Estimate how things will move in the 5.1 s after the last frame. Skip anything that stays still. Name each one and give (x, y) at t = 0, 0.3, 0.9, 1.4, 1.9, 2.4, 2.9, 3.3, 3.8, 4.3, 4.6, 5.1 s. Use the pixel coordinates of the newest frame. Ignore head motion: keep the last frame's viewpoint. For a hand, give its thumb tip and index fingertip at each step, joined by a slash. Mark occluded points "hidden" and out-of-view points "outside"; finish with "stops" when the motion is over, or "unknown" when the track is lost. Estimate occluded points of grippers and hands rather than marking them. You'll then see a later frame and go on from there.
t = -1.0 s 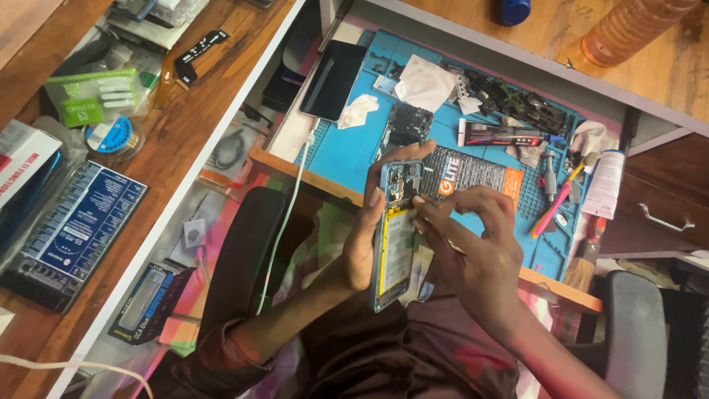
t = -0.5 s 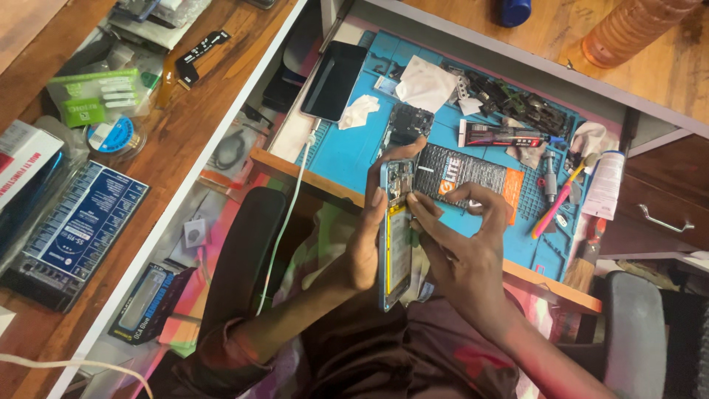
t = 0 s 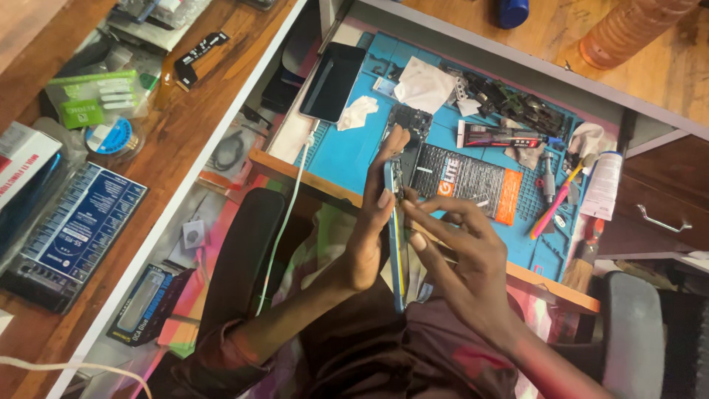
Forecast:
blue smartphone with open back: (397, 236) (409, 235) (416, 232) (411, 230) (411, 229) (411, 229) (412, 229) (411, 229) (411, 231) (408, 229) (409, 227) (432, 217)
left hand: (383, 192)/(395, 136) (387, 194)/(398, 137) (421, 202)/(398, 134) (414, 201)/(393, 139) (412, 200)/(399, 144) (412, 199)/(400, 146) (412, 197)/(400, 150) (412, 198)/(400, 152) (412, 198)/(400, 154) (412, 198)/(399, 155) (408, 193)/(395, 163) (402, 179)/(421, 169)
right hand: (416, 239)/(411, 206) (422, 239)/(417, 207) (431, 232)/(429, 206) (426, 231)/(419, 206) (427, 228)/(419, 204) (427, 227)/(419, 205) (426, 227)/(420, 203) (426, 228)/(419, 202) (425, 228)/(419, 204) (426, 228)/(420, 204) (427, 226)/(422, 200) (455, 218)/(445, 198)

